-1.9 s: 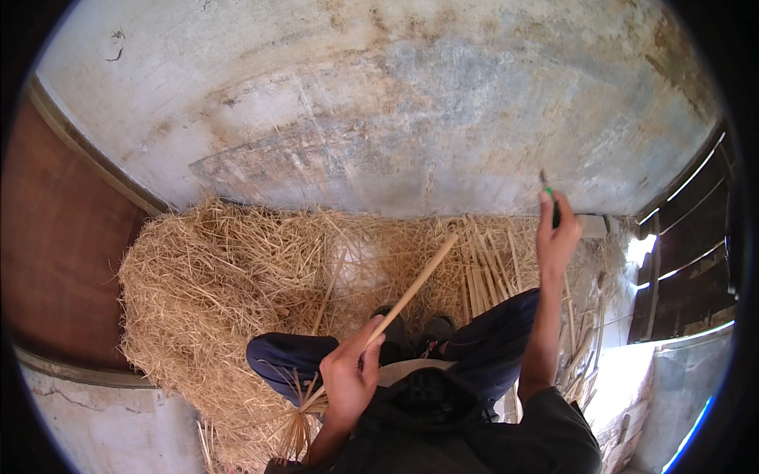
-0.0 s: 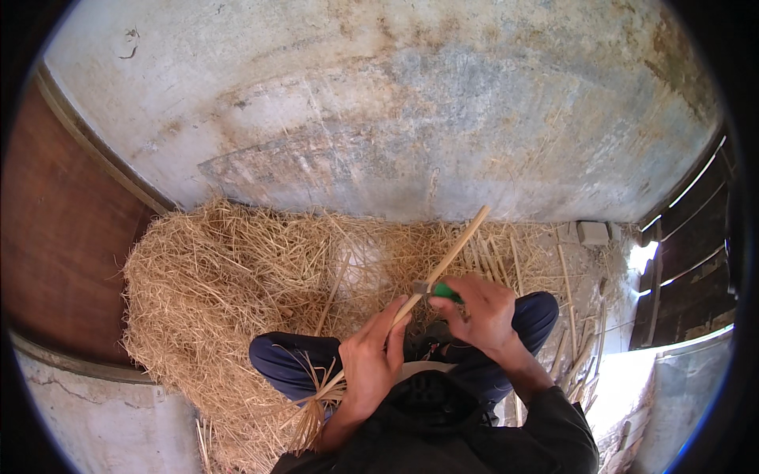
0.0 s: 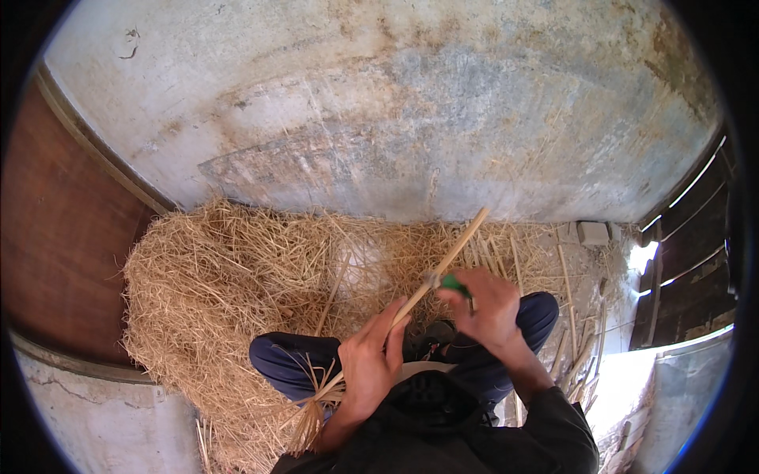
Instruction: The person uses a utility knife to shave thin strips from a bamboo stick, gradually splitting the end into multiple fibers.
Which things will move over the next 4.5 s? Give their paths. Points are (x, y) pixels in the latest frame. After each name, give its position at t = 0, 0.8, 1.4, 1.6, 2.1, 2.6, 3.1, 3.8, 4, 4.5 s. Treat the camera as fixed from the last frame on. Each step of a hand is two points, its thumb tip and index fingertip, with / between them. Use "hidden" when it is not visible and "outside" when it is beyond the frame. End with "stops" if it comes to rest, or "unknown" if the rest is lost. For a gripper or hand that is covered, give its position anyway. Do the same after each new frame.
bamboo stick with frayed end: (400, 315) (395, 312) (398, 311) (400, 312) (380, 320) (401, 313) (401, 311) (395, 321) (393, 322) (401, 316)
green utility knife: (451, 282) (434, 295) (435, 293) (438, 291) (536, 224) (435, 296) (437, 291) (486, 245) (484, 247) (495, 261)
left hand: (401, 322)/(399, 301) (400, 318)/(393, 287) (401, 314)/(394, 289) (402, 316)/(398, 288) (383, 326)/(381, 312) (402, 317)/(407, 315) (404, 316)/(404, 314) (396, 324)/(399, 324) (401, 323)/(400, 315) (407, 316)/(406, 299)
right hand: (443, 289)/(453, 274) (422, 304)/(435, 286) (422, 300)/(436, 284) (425, 299)/(440, 283) (525, 223)/(527, 219) (424, 305)/(436, 286) (426, 303)/(439, 284) (473, 249)/(486, 239) (468, 257)/(480, 246) (476, 261)/(483, 255)

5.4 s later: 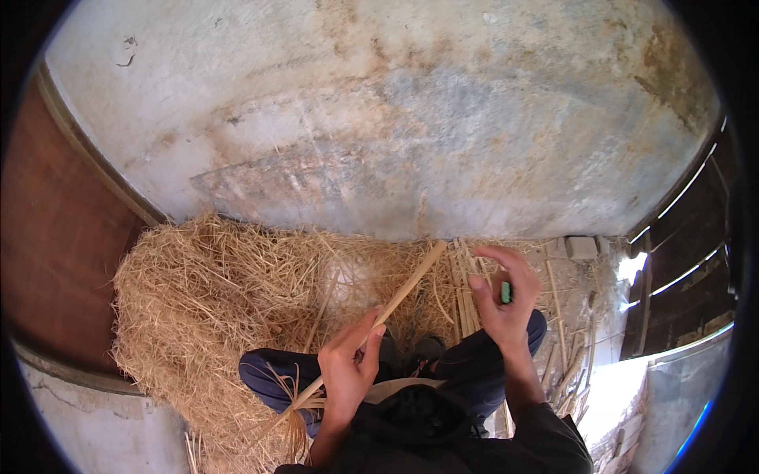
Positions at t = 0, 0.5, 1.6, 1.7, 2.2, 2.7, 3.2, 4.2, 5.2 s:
bamboo stick with frayed end: (372, 328) (378, 327) (379, 327) (381, 327) (384, 333) (383, 343) (387, 346) (372, 335) (372, 346)
green utility knife: (505, 292) (479, 277) (481, 286) (474, 287) (479, 291) (502, 285) (513, 287) (477, 280) (433, 313)
left hand: (381, 327)/(374, 309) (385, 333)/(380, 313) (386, 330)/(381, 312) (389, 331)/(384, 312) (391, 336)/(388, 319) (387, 344)/(387, 333) (385, 347)/(387, 338) (373, 336)/(381, 337) (399, 330)/(398, 307)
right hand: (471, 275)/(483, 253) (454, 269)/(461, 253) (443, 285)/(448, 273) (440, 286)/(445, 277) (458, 286)/(459, 278) (468, 289)/(472, 300) (498, 301)/(499, 311) (447, 273)/(434, 269) (419, 324)/(432, 304)

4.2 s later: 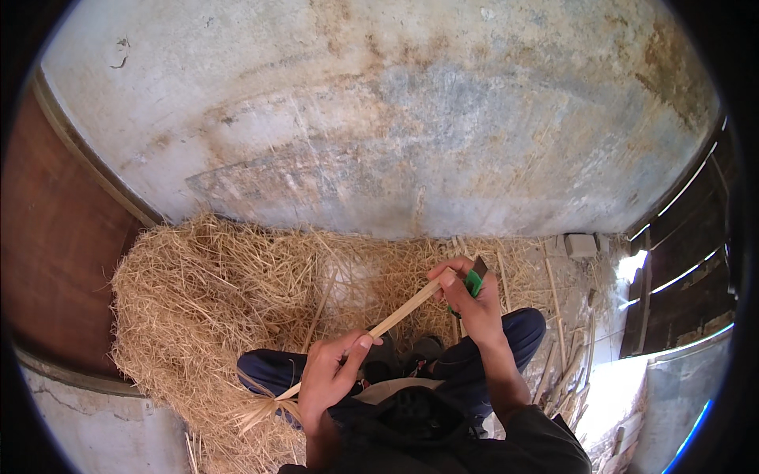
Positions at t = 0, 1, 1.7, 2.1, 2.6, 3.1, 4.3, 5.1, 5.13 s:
bamboo stick with frayed end: (366, 339) (367, 350) (371, 352) (370, 356) (343, 362) (365, 356) (352, 368) (370, 357) (370, 357)
green utility knife: (473, 283) (429, 317) (430, 318) (462, 290) (535, 232) (427, 315) (532, 229) (423, 318) (423, 318)
left hand: (368, 340)/(376, 341) (394, 334)/(393, 311) (397, 334)/(394, 312) (396, 335)/(394, 317) (364, 345)/(363, 333) (389, 336)/(391, 324) (378, 348)/(383, 344) (396, 338)/(393, 322) (396, 338)/(393, 322)
right hand: (443, 277)/(429, 272) (415, 327)/(428, 307) (417, 326)/(430, 308) (444, 298)/(457, 283) (530, 231)/(529, 226) (415, 325)/(426, 304) (511, 236)/(515, 231) (409, 326)/(424, 310) (410, 326)/(424, 310)

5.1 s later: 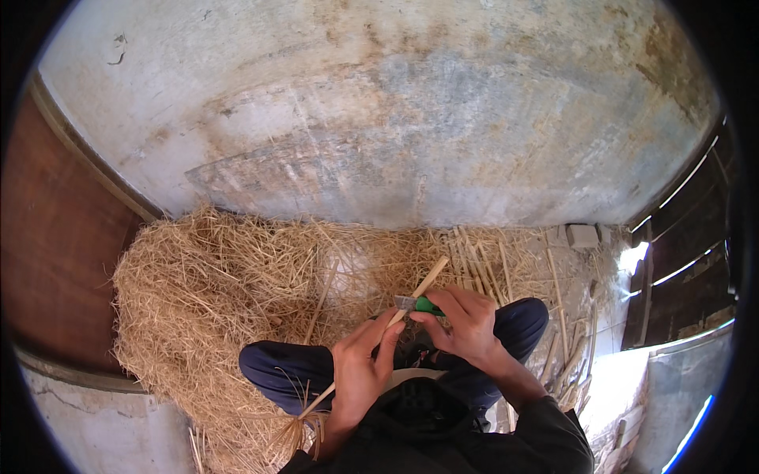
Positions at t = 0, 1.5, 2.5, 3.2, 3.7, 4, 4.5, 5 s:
green utility knife: (426, 306) (428, 307) (433, 305) (426, 308) (429, 307) (441, 296) (468, 282) (432, 305)
left hand: (399, 326)/(395, 310) (398, 327)/(390, 305) (398, 328)/(392, 306) (390, 332)/(379, 311) (395, 331)/(385, 308) (392, 334)/(382, 312) (384, 327)/(386, 315) (401, 325)/(397, 308)
right hand: (412, 314)/(426, 297) (411, 316)/(426, 299) (424, 306)/(439, 291) (413, 318)/(425, 295) (414, 316)/(429, 294) (439, 292)/(454, 276) (451, 283)/(461, 272) (417, 314)/(433, 296)

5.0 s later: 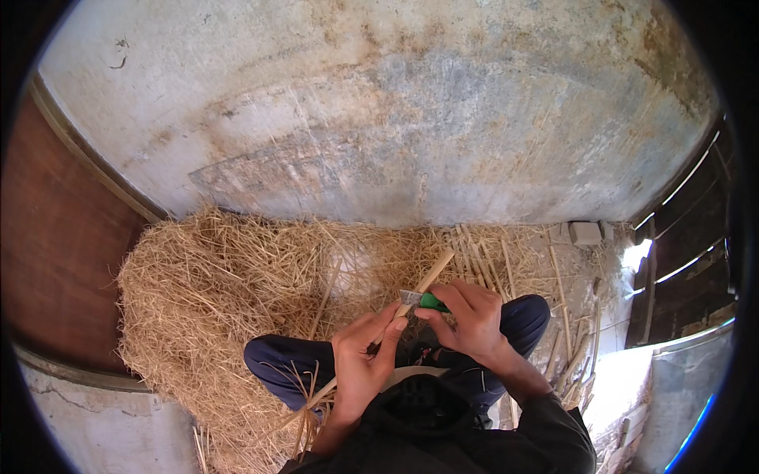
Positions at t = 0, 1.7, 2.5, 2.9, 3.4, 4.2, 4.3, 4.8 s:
bamboo stick with frayed end: (372, 339) (353, 338) (350, 330) (368, 338) (397, 322) (429, 295) (430, 296) (424, 292)
green utility knife: (431, 301) (515, 296) (494, 335) (498, 278) (528, 251) (471, 308) (472, 309) (435, 308)
left hand: (400, 321)/(396, 304) (369, 315)/(385, 316) (368, 307)/(383, 309) (389, 316)/(402, 313) (391, 339)/(390, 328) (401, 325)/(398, 313) (402, 325)/(399, 312) (396, 322)/(391, 307)
right hand: (416, 310)/(431, 292) (496, 296)/(502, 291) (486, 335)/(490, 332) (468, 270)/(472, 247) (496, 239)/(493, 230) (461, 325)/(459, 292) (456, 321)/(458, 293) (420, 319)/(431, 293)

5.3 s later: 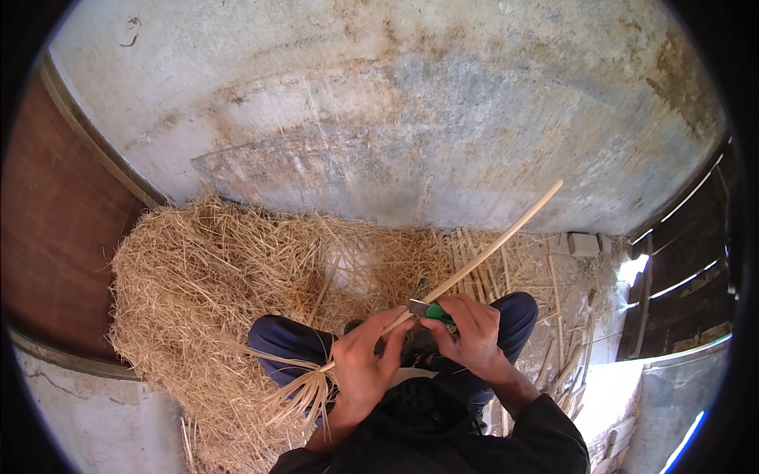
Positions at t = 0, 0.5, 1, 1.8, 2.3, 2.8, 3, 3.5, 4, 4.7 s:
bamboo stick with frayed end: (432, 296) (434, 293) (432, 299) (414, 284) (422, 286) (426, 288) (427, 289) (430, 293) (380, 288) (416, 291)
green utility knife: (436, 313) (440, 307) (458, 298) (434, 307) (422, 311) (423, 311) (425, 313) (431, 312) (513, 255) (418, 310)
left hand: (404, 323)/(398, 308) (407, 322)/(402, 308) (404, 326)/(399, 315) (380, 320)/(381, 298) (393, 324)/(389, 303) (396, 327)/(392, 308) (395, 328)/(391, 309) (395, 329)/(393, 309) (356, 326)/(355, 311) (389, 326)/(385, 303)
right hand: (419, 320)/(435, 302) (424, 314)/(441, 295) (445, 301)/(459, 282) (419, 315)/(432, 294) (407, 321)/(421, 300) (409, 320)/(426, 301) (409, 320)/(427, 301) (417, 317)/(435, 299) (497, 254)/(504, 244) (404, 319)/(420, 301)

